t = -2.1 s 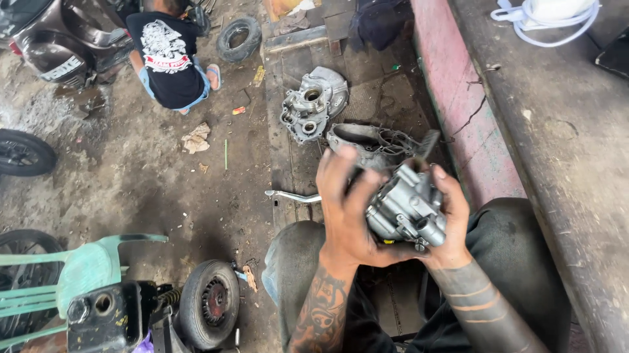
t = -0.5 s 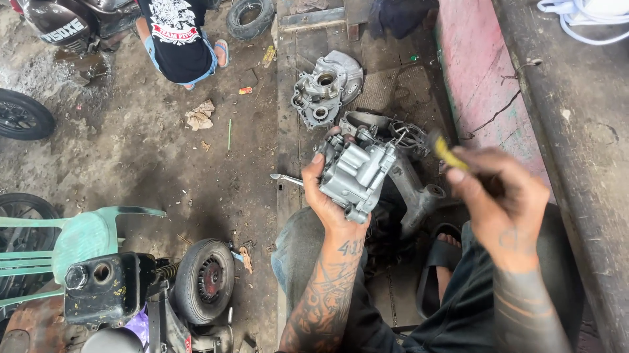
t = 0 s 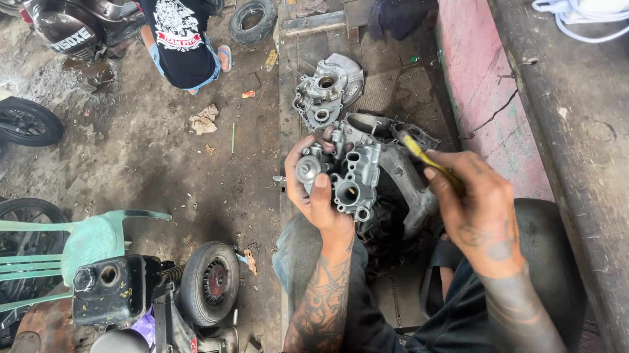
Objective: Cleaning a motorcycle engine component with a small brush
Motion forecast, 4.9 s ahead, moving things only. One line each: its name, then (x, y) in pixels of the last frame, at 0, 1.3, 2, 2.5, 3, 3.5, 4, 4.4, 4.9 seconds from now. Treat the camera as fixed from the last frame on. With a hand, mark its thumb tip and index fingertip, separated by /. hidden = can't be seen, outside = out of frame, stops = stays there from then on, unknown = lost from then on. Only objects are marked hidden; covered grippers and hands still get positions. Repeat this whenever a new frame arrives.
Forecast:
silver metal carburetor: (344, 175) (330, 176) (340, 172) (351, 177) (350, 182) (367, 192) (378, 199) stops
small yellow-handled brush: (437, 167) (427, 194) (422, 184) (445, 164) (431, 170) (462, 183) (469, 191) (506, 172) (505, 169)
left hand: (322, 176)/(314, 142) (320, 179)/(298, 149) (323, 168)/(317, 136) (320, 169)/(329, 134) (348, 195)/(335, 156) (372, 203)/(361, 159) (360, 195)/(377, 161) (357, 185)/(384, 163) (351, 176)/(382, 159)
right hand: (432, 173)/(429, 156) (418, 209)/(396, 203) (398, 203)/(385, 193) (435, 175)/(437, 159) (424, 177)/(418, 157) (435, 203)/(421, 189) (427, 217)/(409, 210) (452, 191)/(446, 177) (455, 189)/(440, 175)

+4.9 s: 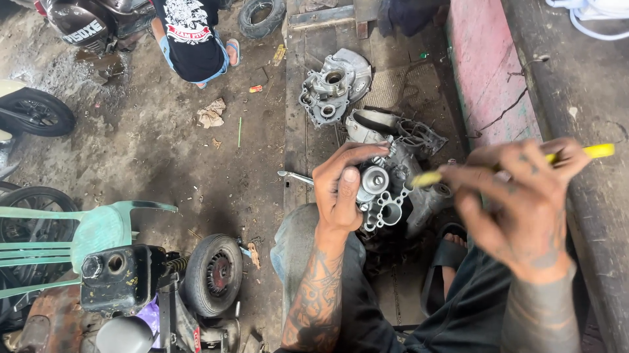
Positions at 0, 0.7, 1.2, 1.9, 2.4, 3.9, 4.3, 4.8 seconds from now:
silver metal carburetor: (383, 191) (393, 200) (397, 201) (398, 202) (379, 194) (376, 190) (381, 187) (382, 188)
small yellow-handled brush: (507, 166) (462, 180) (471, 174) (465, 179) (419, 184) (442, 180) (404, 177) (401, 178)
left hand: (352, 169)/(384, 153) (352, 185)/(379, 140) (353, 191)/(366, 145) (358, 190)/(368, 145) (322, 173)/(346, 144) (314, 172)/(341, 145) (337, 181)/(349, 152) (341, 192)/(346, 160)
right hand: (456, 185)/(443, 170) (432, 194)/(420, 179) (438, 177)/(425, 168) (433, 185)/(420, 175) (415, 190)/(404, 173) (442, 190)/(441, 165) (415, 189)/(404, 172) (415, 191)/(404, 174)

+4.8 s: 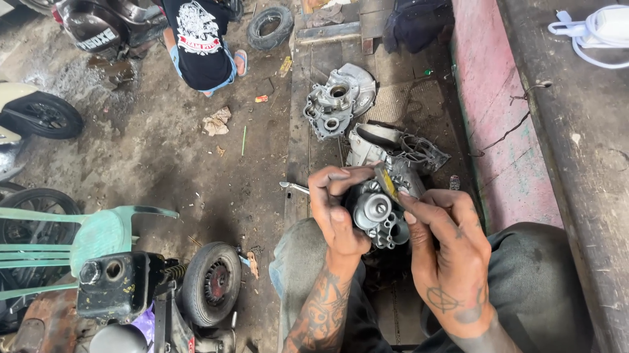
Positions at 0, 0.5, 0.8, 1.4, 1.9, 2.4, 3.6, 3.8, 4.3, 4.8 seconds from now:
silver metal carburetor: (381, 210) (375, 225) (369, 225) (366, 229) (366, 225) (363, 213) (374, 213) (374, 210) (387, 215) (395, 223)
small yellow-handled brush: (401, 199) (481, 195) (480, 177) (494, 196) (465, 201) (467, 183) (449, 188) (464, 180) (472, 193) (455, 194)
left hand: (339, 213)/(347, 179) (316, 221)/(338, 193) (299, 197)/(332, 188) (302, 180)/(344, 178) (305, 175)/(345, 175) (327, 163)/(360, 161) (377, 188)/(384, 181) (372, 184)/(378, 176) (329, 173)/(361, 181) (339, 193)/(364, 191)
right hand: (415, 214)/(404, 195) (482, 202)/(490, 184) (481, 180)/(481, 170) (461, 208)/(465, 193) (453, 207)/(452, 193) (460, 185)/(460, 170) (437, 191)/(434, 177) (450, 180)/(449, 168) (458, 197)/(458, 180) (446, 191)/(445, 182)

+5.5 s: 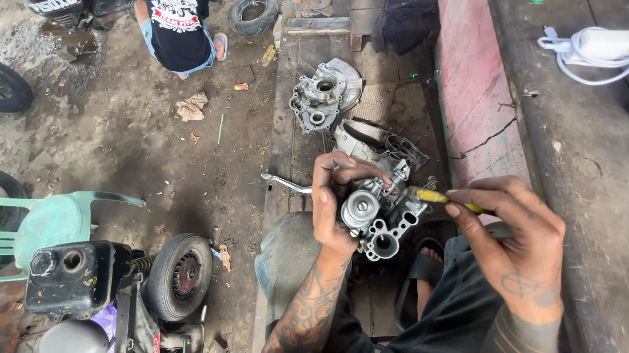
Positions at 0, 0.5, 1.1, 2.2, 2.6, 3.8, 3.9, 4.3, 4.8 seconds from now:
silver metal carburetor: (379, 218) (387, 221) (393, 231) (377, 232) (374, 233) (340, 206) (342, 197) (372, 200) (373, 198)
small yellow-handled brush: (467, 205) (460, 212) (472, 223) (447, 220) (467, 226) (421, 210) (438, 193) (468, 204) (490, 194)
left hand: (327, 191)/(352, 170) (337, 210)/(347, 169) (345, 217)/(350, 177) (323, 247)/(326, 203) (324, 255)/(318, 207) (275, 173)/(310, 155) (281, 165)/(317, 147) (327, 153)/(370, 157) (344, 150)/(376, 161)
right hand: (451, 204)/(452, 197) (428, 204)/(426, 191) (441, 222)/(435, 203) (432, 225)/(430, 217) (439, 230)/(436, 217) (409, 215)/(410, 202) (430, 195)/(433, 189) (421, 213)/(422, 205) (441, 201)/(442, 197)

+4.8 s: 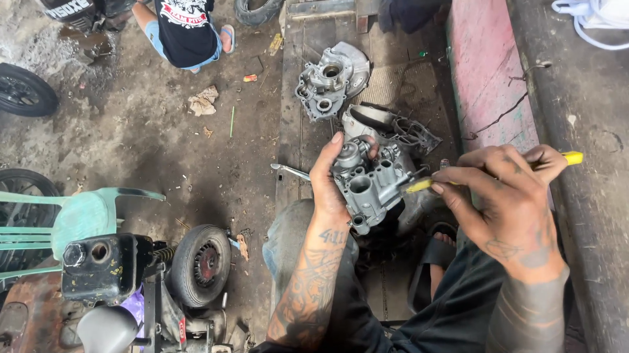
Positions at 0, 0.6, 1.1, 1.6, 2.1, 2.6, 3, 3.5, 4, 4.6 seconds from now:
silver metal carburetor: (370, 182) (371, 182) (368, 182) (365, 182) (362, 184) (366, 185) (376, 189) (365, 180) (364, 184) (350, 186)
small yellow-handled brush: (487, 173) (485, 172) (421, 191) (411, 194) (408, 197) (425, 198) (416, 186) (403, 185) (418, 188) (410, 200)
left hand: (339, 135)/(372, 144) (342, 135)/(373, 143) (327, 144)/(359, 139) (322, 150)/(353, 141) (314, 155)/(349, 150) (320, 153)/(351, 146) (332, 158)/(362, 152) (320, 158)/(350, 149) (316, 167)/(343, 153) (302, 167)/(333, 151)
right hand: (437, 182)/(439, 178) (438, 174)/(445, 165) (399, 182)/(399, 180) (397, 186)/(393, 185) (389, 189)/(389, 185) (405, 196)/(406, 191) (407, 185)/(412, 178) (397, 185)/(396, 181) (402, 188)/(406, 179) (398, 206)/(397, 199)

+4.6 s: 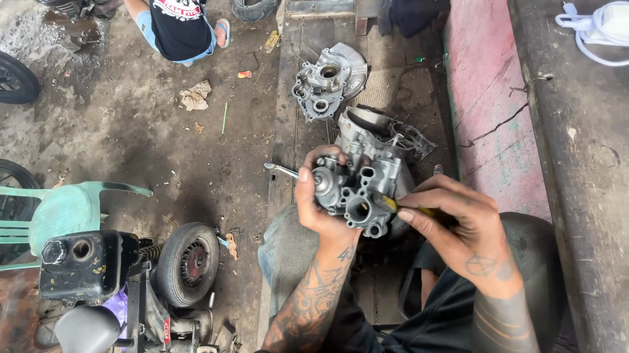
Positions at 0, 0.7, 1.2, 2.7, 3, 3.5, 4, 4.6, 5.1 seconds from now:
small yellow-handled brush: (415, 209) (416, 249) (423, 262) (469, 173) (456, 183) (473, 177) (436, 186) (410, 211) (413, 207)
left hand: (305, 171)/(337, 155) (341, 206)/(346, 172) (336, 217)/(345, 182) (307, 153)/(340, 149) (321, 149)/(349, 149) (327, 147)/(354, 147) (324, 150)/(354, 148) (325, 147)/(360, 145) (319, 150)/(351, 147)
right hand: (402, 214)/(401, 207) (398, 201)/(399, 202) (395, 207)/(397, 214) (430, 179)/(429, 176) (417, 193)/(418, 191) (438, 174)/(440, 173) (417, 183)/(421, 177) (390, 207)/(390, 204) (398, 203)/(397, 201)

